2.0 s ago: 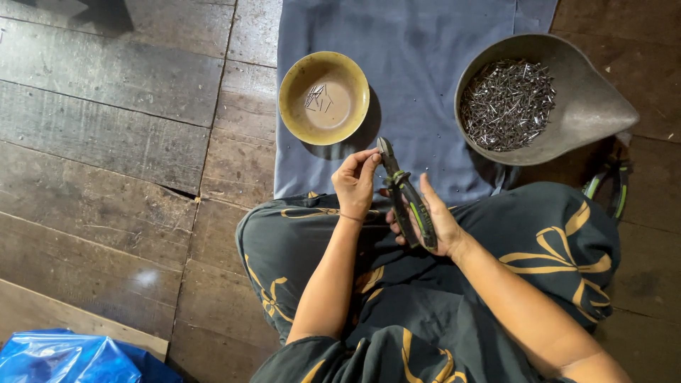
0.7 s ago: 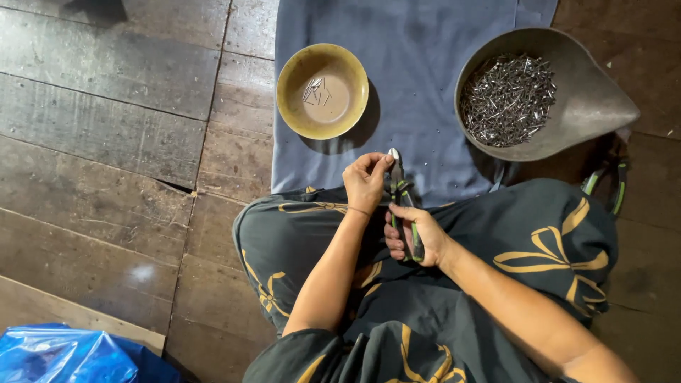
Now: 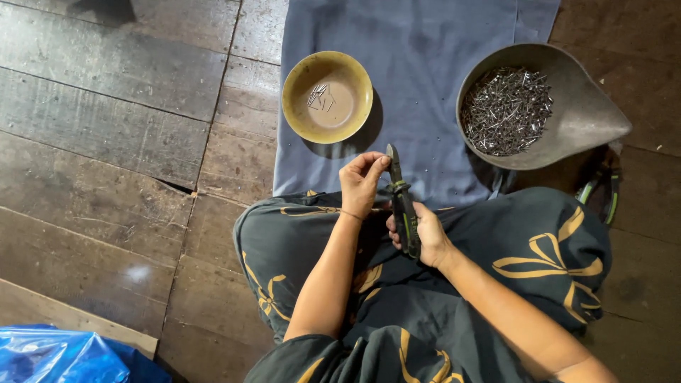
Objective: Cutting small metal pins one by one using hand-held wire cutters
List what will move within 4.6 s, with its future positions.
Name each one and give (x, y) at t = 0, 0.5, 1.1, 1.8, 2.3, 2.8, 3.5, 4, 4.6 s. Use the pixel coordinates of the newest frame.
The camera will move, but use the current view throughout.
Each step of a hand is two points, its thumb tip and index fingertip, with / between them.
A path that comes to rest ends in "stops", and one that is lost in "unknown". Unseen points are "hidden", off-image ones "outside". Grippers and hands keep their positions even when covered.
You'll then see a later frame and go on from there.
black and green wire cutters: (402, 199) (401, 196) (404, 194) (404, 197) (403, 193) (401, 196) (431, 179) (443, 172) (411, 191)
left hand: (388, 158)/(386, 157) (385, 156)/(383, 153) (385, 157)/(383, 154) (376, 153)/(377, 155) (380, 156)/(379, 156) (373, 154)/(375, 157) (382, 172)/(384, 165) (387, 180)/(385, 181) (376, 152)/(366, 134)
right hand: (406, 198)/(390, 212) (406, 204)/(391, 214) (406, 197)/(392, 213) (405, 197)/(385, 205) (419, 186)/(386, 206) (393, 206)/(386, 213) (433, 182)/(416, 182) (444, 179)/(430, 175) (409, 199)/(408, 187)

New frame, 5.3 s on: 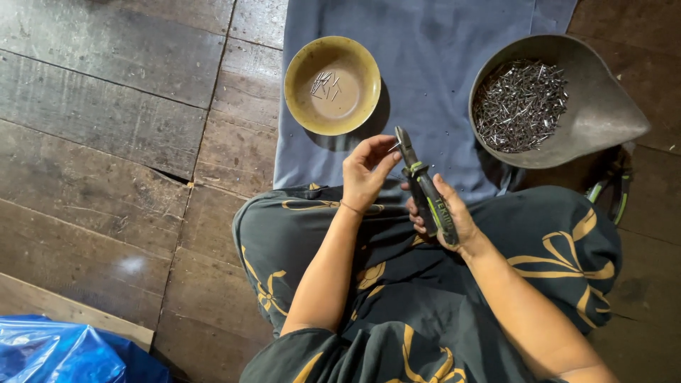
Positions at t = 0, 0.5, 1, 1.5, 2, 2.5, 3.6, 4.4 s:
black and green wire cutters: (422, 184) (412, 183) (408, 191) (409, 185) (414, 189) (412, 190) (436, 169) (419, 180)
left hand: (401, 155)/(393, 137) (388, 144)/(388, 142) (381, 143)/(383, 141) (392, 146)/(391, 146) (401, 147)/(401, 145) (394, 146)/(397, 147) (383, 147)/(386, 142) (397, 153)/(389, 138)
right hand: (437, 175)/(403, 187) (431, 174)/(404, 190) (412, 196)/(404, 182) (424, 176)/(393, 190) (394, 198)/(398, 210) (394, 212)/(394, 205) (440, 180)/(431, 171) (426, 174)/(415, 186)

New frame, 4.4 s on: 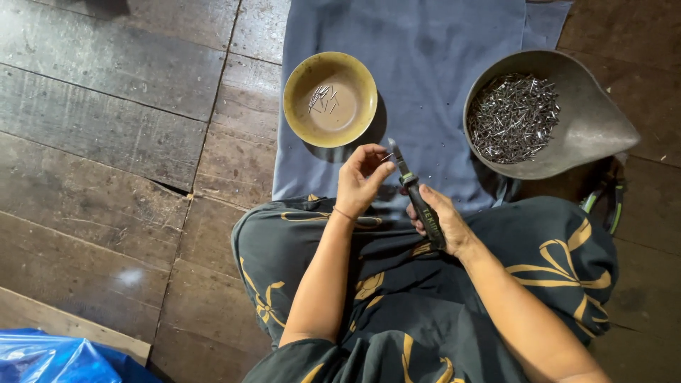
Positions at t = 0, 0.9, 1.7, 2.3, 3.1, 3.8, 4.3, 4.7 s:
black and green wire cutters: (415, 191) (414, 200) (420, 192) (430, 182) (419, 197) (422, 196) (416, 192) (413, 196)
small metal pin: (387, 157) (407, 160) hidden hidden hidden hidden hidden hidden
left hand: (392, 165)/(384, 150) (404, 158)/(403, 160) (345, 137)/(338, 133) (385, 178)/(384, 177) (392, 163)/(381, 141) (388, 164)/(378, 146) (399, 162)/(392, 147) (394, 156)/(393, 153)
right hand: (422, 185)/(410, 198) (393, 211)/(398, 221) (400, 201)/(403, 205) (414, 192)/(417, 192) (422, 197)/(419, 192) (426, 190)/(413, 191) (426, 186)/(399, 192) (417, 195)/(397, 195)

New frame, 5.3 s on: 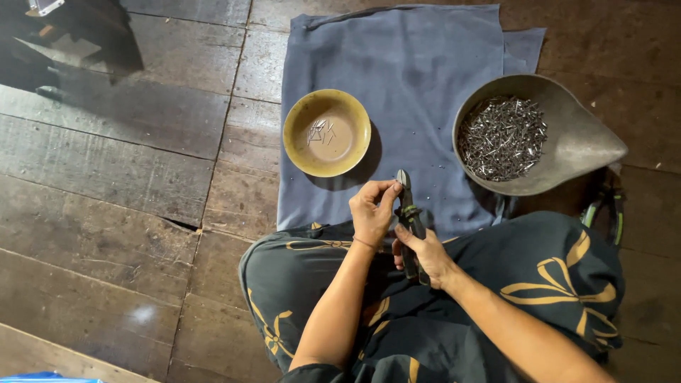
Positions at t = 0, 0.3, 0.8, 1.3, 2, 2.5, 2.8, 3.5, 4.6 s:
black and green wire cutters: (411, 224) (412, 230) (409, 231) (405, 225) (407, 224) (408, 227) (409, 223) (401, 213) (405, 205)
small reddish-brown bar: hidden hidden hidden hidden hidden hidden hidden (480, 117) (468, 125)
left hand: (398, 184)/(396, 185) (399, 187)/(400, 190) (396, 192)/(396, 194) (390, 183)/(391, 182) (396, 185)/(393, 183) (393, 182)/(393, 185) (333, 147)/(317, 139) (486, 145)/(487, 147) (504, 147)/(515, 144)
right hand: (394, 224)/(391, 246) (393, 238)/(396, 247) (391, 246)/(394, 250) (408, 224)/(396, 238) (401, 218)/(385, 228) (388, 233)/(394, 246) (388, 230)/(395, 244) (408, 221)/(406, 232) (412, 216)/(393, 233)

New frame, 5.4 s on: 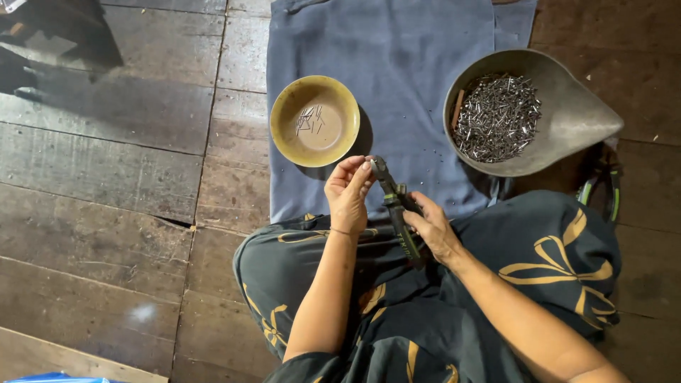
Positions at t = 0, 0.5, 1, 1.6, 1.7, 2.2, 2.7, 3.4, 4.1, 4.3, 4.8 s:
black and green wire cutters: (398, 209) (407, 201) (401, 209) (405, 217) (405, 217) (403, 212) (400, 188) (415, 194) (396, 210) stops
small metal pin: (371, 161) (385, 164) (388, 166) (395, 173) (395, 174) hidden hidden hidden hidden hidden hidden
left hand: (368, 163)/(363, 157) (388, 170)/(377, 154) (388, 170)/(385, 166) (392, 173)/(392, 176) (392, 174)/(392, 178) (333, 125)/(308, 121) (474, 130)/(474, 135) (365, 174)/(369, 156) (363, 173)/(344, 148) (372, 176)/(355, 150) (378, 173)/(375, 167)
right hand: (399, 213)/(394, 203) (416, 188)/(393, 217) (402, 200)/(376, 213) (386, 227)/(388, 234) (386, 229)/(389, 236) (383, 218)/(386, 228) (403, 223)/(403, 227) (417, 193)/(403, 193) (396, 215)/(397, 202) (399, 200)/(397, 198) (409, 192)/(383, 219)

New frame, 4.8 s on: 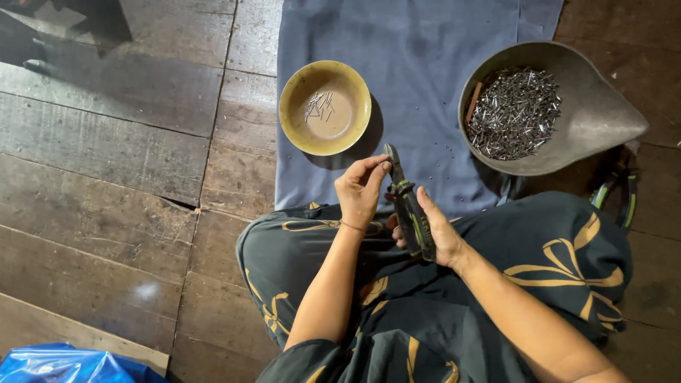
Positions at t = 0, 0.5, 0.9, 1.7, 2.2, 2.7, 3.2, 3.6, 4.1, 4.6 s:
black and green wire cutters: (408, 200) (412, 207) (409, 209) (406, 186) (416, 228) (421, 219) (407, 197) (413, 195) (414, 194) (414, 203)
small metal pin: (389, 161) (404, 163) (400, 164) hidden hidden hidden hidden hidden hidden hidden
small metal pin: hidden hidden hidden hidden (486, 119) (489, 117) (384, 144) (397, 150) (402, 150) (411, 157)
left hand: (387, 164)/(385, 158) (401, 163)/(400, 163) (394, 162)/(397, 164) (493, 125)/(490, 127) (479, 123)/(482, 119) (487, 122)/(484, 107) (375, 145)/(370, 141) (394, 151)/(381, 145) (399, 153)/(396, 147) (411, 158)/(406, 156)
right hand: (419, 185)/(389, 211) (394, 205)/(392, 224) (389, 215)/(391, 225) (399, 206)/(398, 208) (407, 202)/(402, 211) (422, 181)/(416, 189) (412, 200)/(408, 188) (426, 186)/(405, 191) (431, 186)/(391, 202) (398, 201)/(393, 222)

